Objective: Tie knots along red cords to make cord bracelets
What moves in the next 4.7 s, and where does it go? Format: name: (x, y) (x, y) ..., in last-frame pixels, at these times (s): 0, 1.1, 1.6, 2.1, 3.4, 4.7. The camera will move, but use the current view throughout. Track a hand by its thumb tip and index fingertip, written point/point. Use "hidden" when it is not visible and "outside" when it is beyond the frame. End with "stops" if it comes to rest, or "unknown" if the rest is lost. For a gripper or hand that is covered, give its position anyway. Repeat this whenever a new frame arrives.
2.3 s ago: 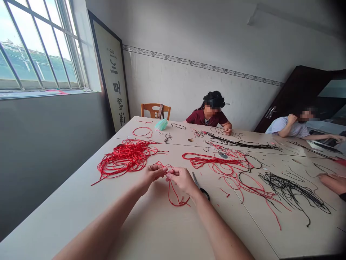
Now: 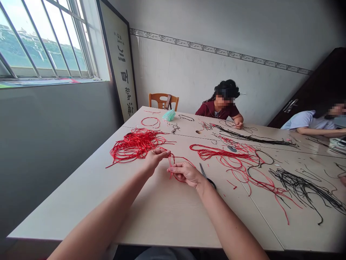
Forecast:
looped red cord bracelet: (174, 160) (176, 165) (177, 167) (179, 167) (177, 166) (171, 157)
left hand: (170, 152)/(169, 155) (174, 156)/(174, 157) (176, 156)/(174, 159) (177, 158)/(177, 160) (176, 156)/(175, 160) (171, 151)/(171, 154)
right hand: (170, 170)/(168, 171) (177, 160)/(174, 161) (177, 160)/(175, 162) (178, 161)/(176, 163) (177, 158)/(176, 158) (170, 162)/(169, 160)

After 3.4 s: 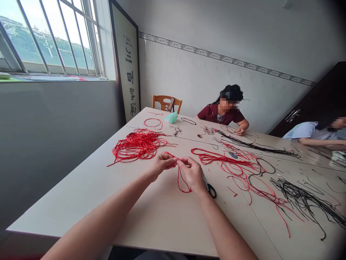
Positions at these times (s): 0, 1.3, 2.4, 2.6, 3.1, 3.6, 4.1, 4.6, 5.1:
looped red cord bracelet: (179, 169) (173, 159) (180, 165) (181, 167) (180, 168) (183, 170) (181, 169) (180, 170) (181, 173)
left hand: (178, 159)/(177, 163) (174, 153)/(174, 157) (179, 157)/(180, 158) (179, 157)/(179, 159) (177, 156)/(178, 158) (180, 160)/(179, 165) (178, 158)/(176, 163) (179, 160)/(176, 166) (181, 165)/(179, 168)
right hand: (179, 161)/(178, 161) (172, 165)/(171, 162) (183, 161)/(179, 159) (182, 161)/(180, 162) (180, 160)/(175, 166) (189, 157)/(188, 155) (185, 161)/(181, 158) (181, 163)/(179, 158) (181, 164)/(179, 163)

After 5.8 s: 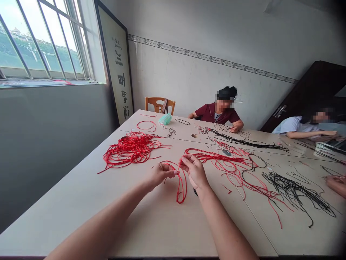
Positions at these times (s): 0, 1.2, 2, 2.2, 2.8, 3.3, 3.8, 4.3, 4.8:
looped red cord bracelet: (179, 178) (180, 175) (178, 171) (176, 171) (171, 171) (172, 173) (177, 169) (172, 168) (167, 165)
left hand: (177, 172)/(174, 176) (178, 170)/(179, 169) (177, 163)/(175, 167) (176, 162)/(174, 166) (172, 163)/(169, 167) (173, 162)/(172, 166) (173, 163)/(175, 164) (169, 157)/(170, 160) (166, 155)/(166, 158)
right hand: (184, 158)/(184, 158) (189, 156)/(191, 156) (189, 156)/(191, 156) (189, 155)/(190, 156) (180, 161)/(178, 157) (177, 171)/(176, 172) (182, 163)/(180, 163) (180, 161)/(179, 160) (169, 167)/(165, 166)

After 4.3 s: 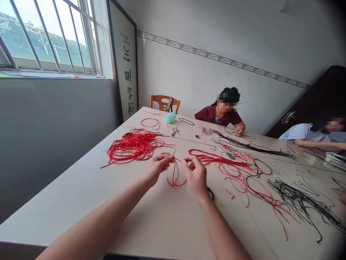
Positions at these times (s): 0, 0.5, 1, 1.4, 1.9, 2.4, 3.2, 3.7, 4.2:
left hand: (173, 157)/(174, 160) (171, 154)/(170, 157) (177, 164)/(174, 168) (178, 167)/(180, 169) (178, 164)/(179, 166) (175, 161)/(175, 163) (178, 164)/(177, 168) (173, 157)/(174, 159) (174, 157)/(173, 160)
right hand: (184, 161)/(183, 161) (173, 167)/(169, 165) (178, 163)/(176, 163) (180, 164)/(179, 165) (186, 159)/(182, 162) (183, 164)/(184, 162) (178, 167)/(177, 168) stops

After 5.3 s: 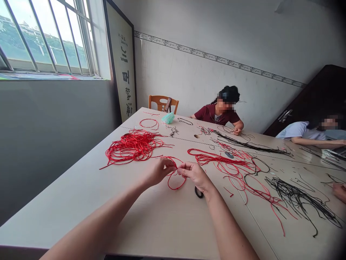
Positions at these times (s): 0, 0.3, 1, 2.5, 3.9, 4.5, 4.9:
left hand: (178, 168)/(177, 171) (177, 166)/(176, 170) (178, 164)/(176, 168) (176, 162)/(177, 160) (178, 165)/(177, 163) (169, 154)/(170, 157) (163, 151)/(161, 155)
right hand: (178, 170)/(178, 171) (180, 168)/(180, 169) (180, 164)/(180, 165) (183, 162)/(186, 162) (181, 161)/(183, 165) (179, 162)/(181, 165) (179, 161)/(180, 164)

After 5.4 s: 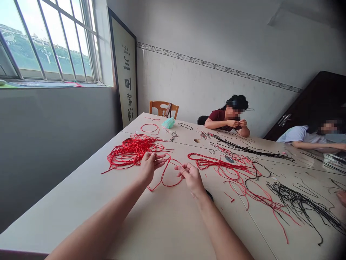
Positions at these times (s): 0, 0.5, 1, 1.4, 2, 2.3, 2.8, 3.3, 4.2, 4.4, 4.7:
looped red cord bracelet: (167, 168) (176, 172) (173, 173) (177, 168) (174, 170) stops
left hand: (157, 152)/(156, 156) (168, 159)/(174, 165) (175, 166)/(175, 169) (178, 167)/(177, 171) (176, 166)/(177, 169) (174, 162)/(174, 166) (177, 167)/(178, 170) (177, 167)/(178, 170) (177, 164)/(175, 169) stops
right hand: (178, 166)/(180, 169) (185, 163)/(186, 164) (179, 165)/(180, 168) (186, 161)/(188, 164) (180, 168)/(179, 169) (184, 166)/(181, 167) (182, 169)/(179, 171) (185, 169)/(182, 169) (181, 171)/(179, 172) (181, 170)/(180, 171) (180, 169)/(179, 167)

